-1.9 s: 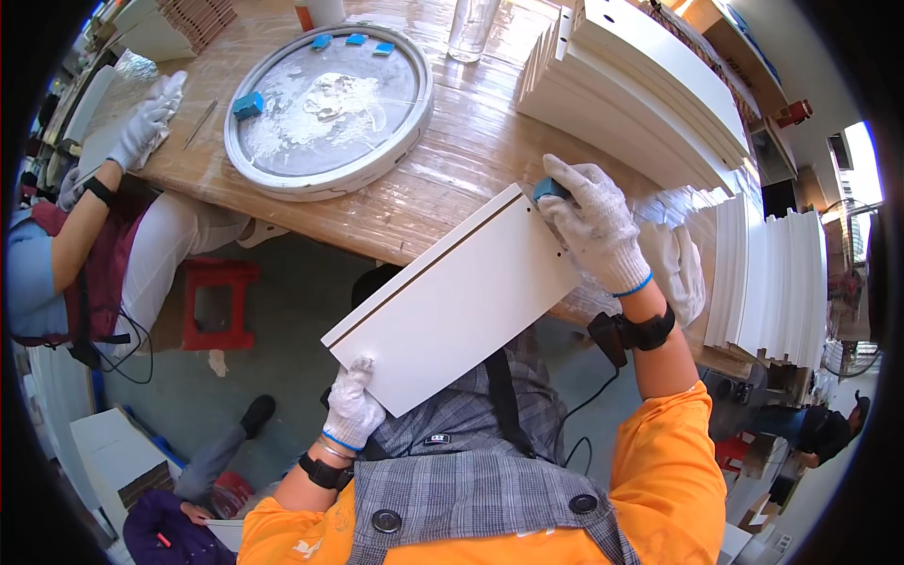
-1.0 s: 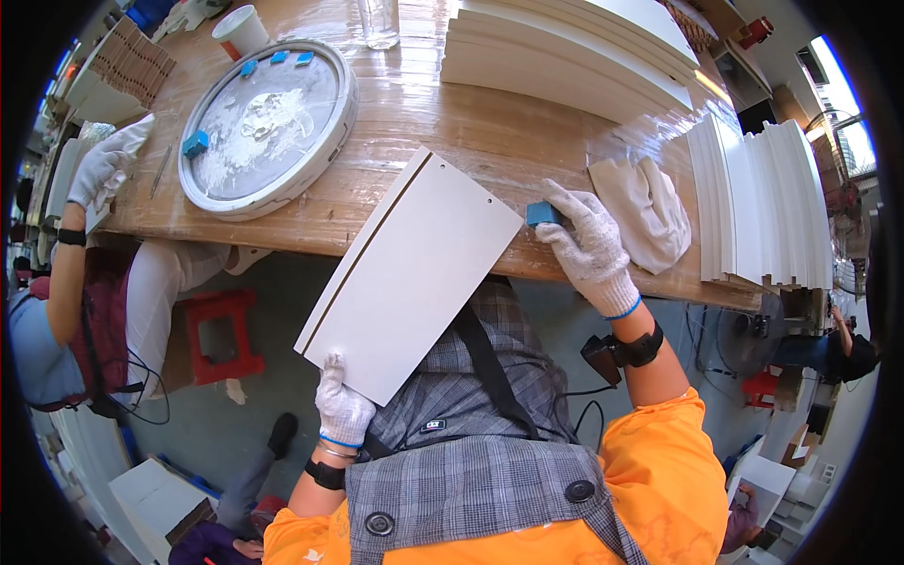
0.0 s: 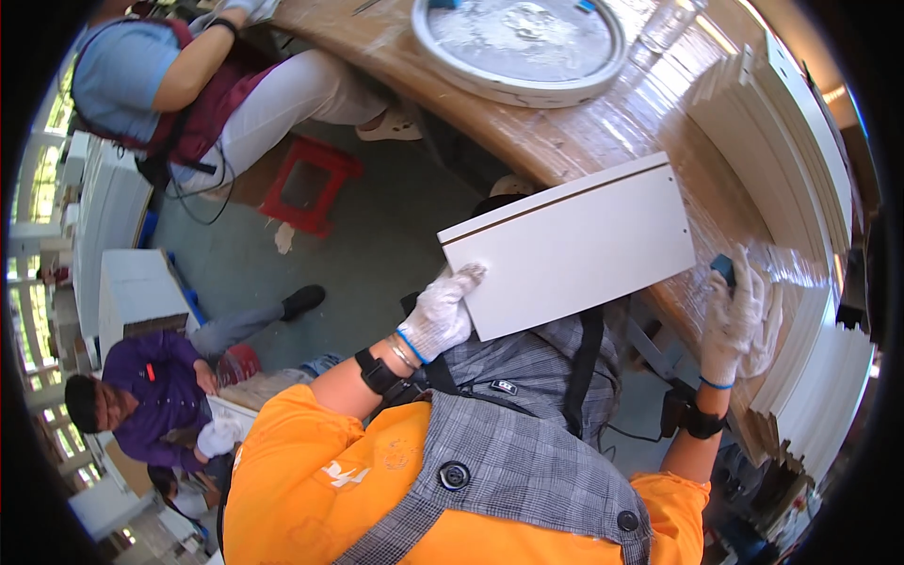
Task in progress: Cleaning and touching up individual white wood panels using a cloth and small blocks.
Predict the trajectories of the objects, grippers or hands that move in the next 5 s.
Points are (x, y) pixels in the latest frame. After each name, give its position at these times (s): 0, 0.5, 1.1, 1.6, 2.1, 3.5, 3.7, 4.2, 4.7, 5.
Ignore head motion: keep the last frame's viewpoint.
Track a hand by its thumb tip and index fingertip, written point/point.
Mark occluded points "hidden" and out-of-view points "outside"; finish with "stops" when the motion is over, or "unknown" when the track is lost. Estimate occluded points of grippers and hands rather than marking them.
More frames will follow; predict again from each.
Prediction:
white wood panel with groove and holes: (572, 247) (550, 257) (549, 293) (538, 273) (551, 293) (563, 261) (567, 262) (550, 308) (544, 323) (548, 326)
small blue sanding block: (722, 268) (647, 229) (433, 238) (426, 177) (424, 219) (671, 333) (651, 321) (479, 254) (466, 250) (469, 249)
left hand: (475, 270)/(486, 258) (483, 289)/(493, 232) (510, 302)/(514, 241) (501, 294)/(505, 232) (509, 308)/(509, 239) (489, 286)/(495, 235) (497, 294)/(499, 236) (526, 322)/(524, 266) (537, 325)/(529, 288) (538, 325)/(527, 277)
right hand: (720, 278)/(737, 248) (651, 246)/(660, 195) (465, 247)/(406, 208) (462, 191)/(399, 146) (461, 218)/(400, 179) (673, 352)/(694, 314) (647, 337)/(677, 294) (509, 283)/(460, 224) (514, 273)/(436, 219) (503, 272)/(438, 218)

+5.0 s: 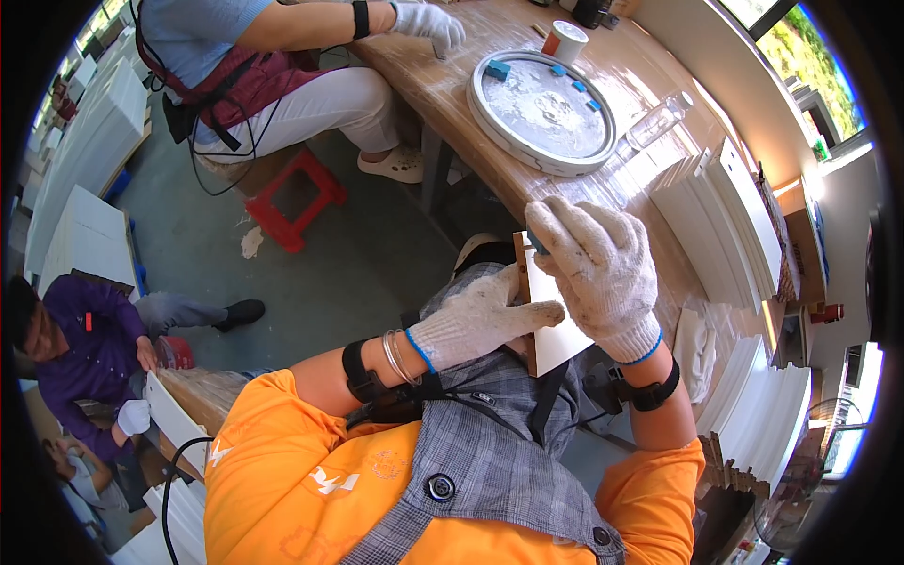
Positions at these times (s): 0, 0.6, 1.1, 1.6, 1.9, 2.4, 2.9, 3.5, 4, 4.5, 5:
white wood panel with groove and holes: (559, 322) (582, 295) (541, 303) (547, 297) (543, 301) (537, 304) (538, 302) (540, 296) (560, 297) (556, 298) (559, 305)
small blue sanding block: (538, 242) (728, 288) (618, 249) (663, 257) (651, 247) (633, 250) (632, 249) (661, 340) (659, 354) (592, 250) hidden
left hand: (561, 312)/(541, 291) (509, 315)/(547, 304) (458, 318)/(492, 308) (452, 299)/(468, 284) (465, 297)/(472, 288) (461, 299)/(467, 289) (458, 297)/(464, 289) (458, 299)/(466, 289) (488, 288)/(495, 274) (519, 308)/(520, 276) (540, 318)/(534, 292)
right hand: (549, 266)/(534, 213) (742, 305)/(742, 270) (632, 253)/(621, 241) (677, 259)/(665, 244) (661, 247)/(657, 230) (642, 255)/(640, 230) (643, 256)/(638, 227) (664, 348)/(675, 329) (672, 355)/(668, 337) (598, 262)/(601, 218) (527, 219)/(496, 181)

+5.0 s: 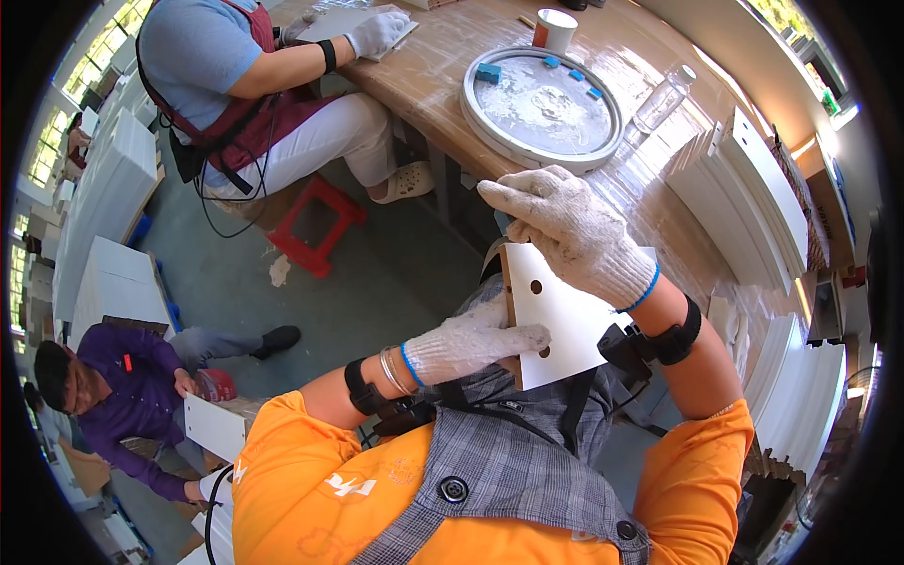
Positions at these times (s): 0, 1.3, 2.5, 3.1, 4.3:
white wood panel with groove and holes: (572, 314) (542, 223) (568, 268) (465, 241) (658, 143)
small blue sanding block: hidden (565, 291) (640, 230) (614, 157) hidden
left hand: (550, 331)/(548, 301) (526, 241)/(540, 228) (521, 249)/(527, 254) (348, 246)/(367, 237) (563, 150)/(579, 143)
right hand: (528, 229)/(490, 196) (592, 282)/(563, 232) (665, 234)/(643, 210) (624, 157)/(621, 149) (696, 217)/(668, 195)

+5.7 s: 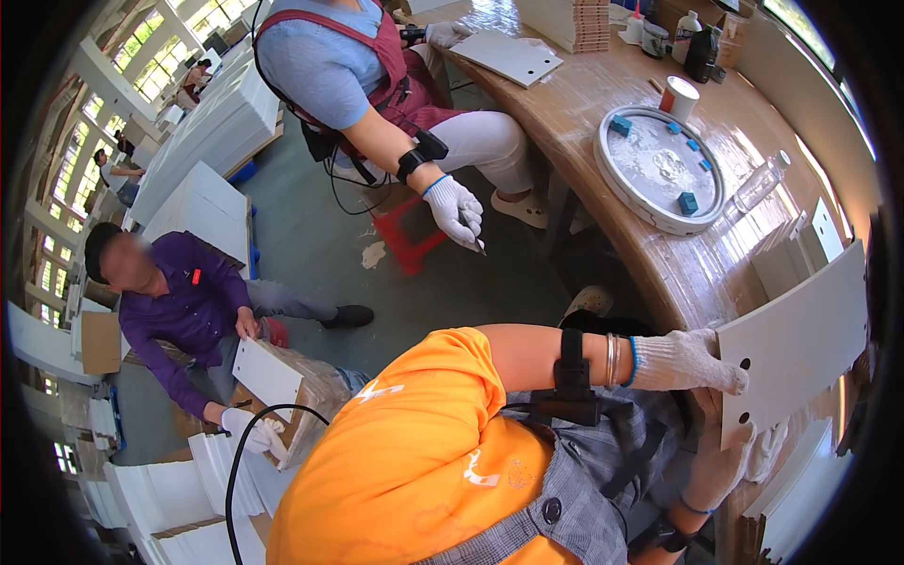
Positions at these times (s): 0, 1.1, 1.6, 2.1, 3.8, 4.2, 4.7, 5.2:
white wood panel with groove and holes: (798, 343) (741, 282) (664, 230) (593, 219) (792, 415) (781, 462) (795, 510) (797, 497)
left hand: (742, 382)/(745, 366) (657, 313)/(675, 313) (616, 278)/(624, 265) (537, 284)/(543, 257) (743, 378)/(737, 367) (770, 435)/(767, 422) (717, 398)/(713, 382) (694, 359)/(692, 354)
right hand: (736, 429)/(734, 411) (691, 414)/(697, 406) (714, 314)/(700, 297) (745, 239)/(732, 228) (742, 528)/(750, 517) (726, 553)/(733, 538) (748, 562)/(753, 555) (767, 536)/(772, 533)

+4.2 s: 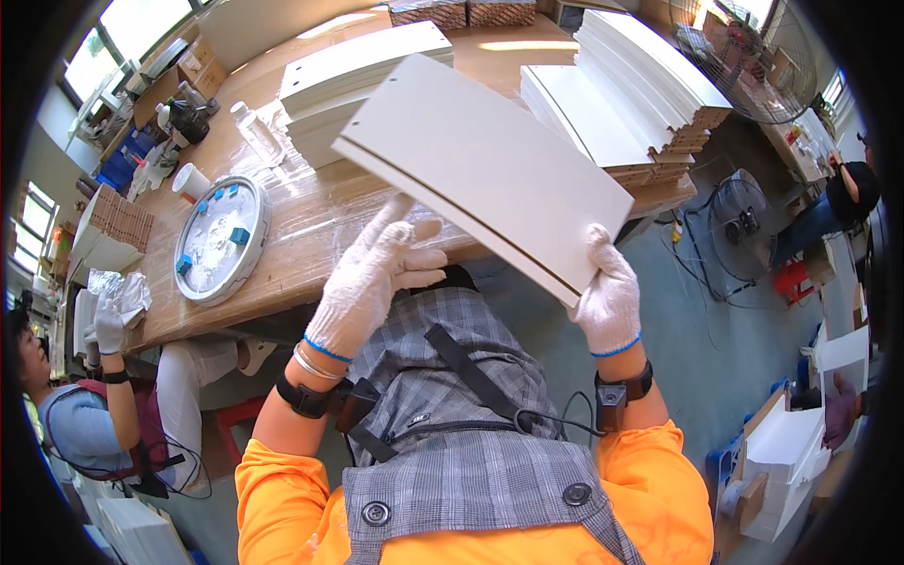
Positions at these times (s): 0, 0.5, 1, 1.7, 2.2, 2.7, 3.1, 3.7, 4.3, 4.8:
white wood panel with groove and holes: (483, 172) (595, 119) (589, 112) stops
left hand: (396, 223)/(413, 206) (359, 281)/(371, 264) (329, 295)/(343, 281) (323, 309)/(340, 296) (357, 283)/(374, 277) (575, 240)/(568, 237) (570, 263)/(564, 278) (494, 220)/(508, 227) (322, 212)/(341, 235) (305, 226)/(323, 244)
right hand: (601, 237)/(585, 225) (649, 179)/(644, 170) (630, 149)/(629, 142) (621, 154)/(617, 171) (558, 149)/(544, 151) (548, 91)/(535, 89) (497, 120)/(498, 102) (523, 146)/(510, 139) (512, 231)/(503, 269) (503, 237)/(487, 239)

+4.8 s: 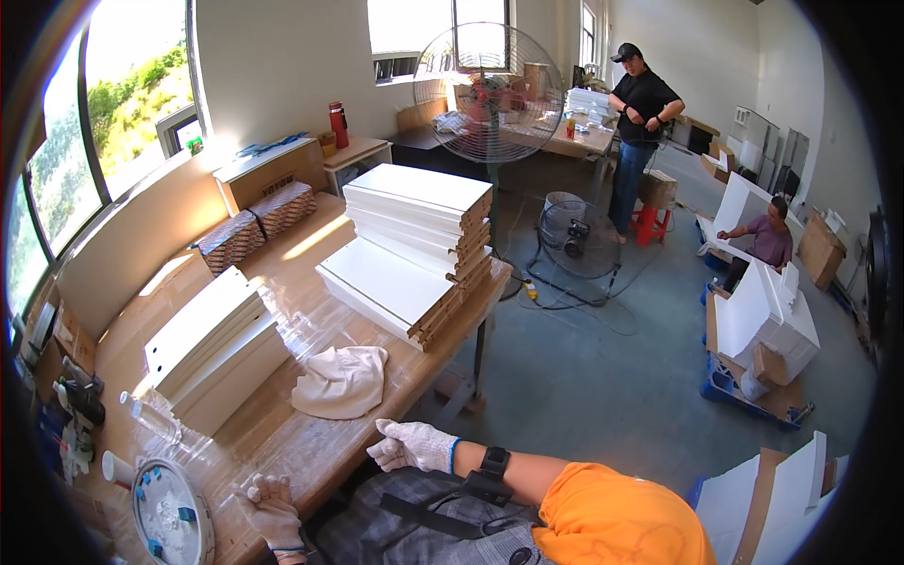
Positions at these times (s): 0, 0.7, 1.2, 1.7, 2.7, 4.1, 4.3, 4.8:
left hand: (232, 490)/(255, 499) (233, 489)/(257, 501) (233, 491)/(257, 500) (236, 491)/(257, 499) (238, 490)/(260, 497) (252, 473)/(278, 471) (251, 479)/(279, 484) (240, 489)/(262, 486)
right hand: (383, 422)/(372, 431) (387, 418)/(377, 426) (386, 425)/(378, 431) (382, 422)/(373, 429) (381, 433)/(372, 443) (337, 424)/(344, 427) (333, 433)/(335, 435) (524, 232)/(512, 191)

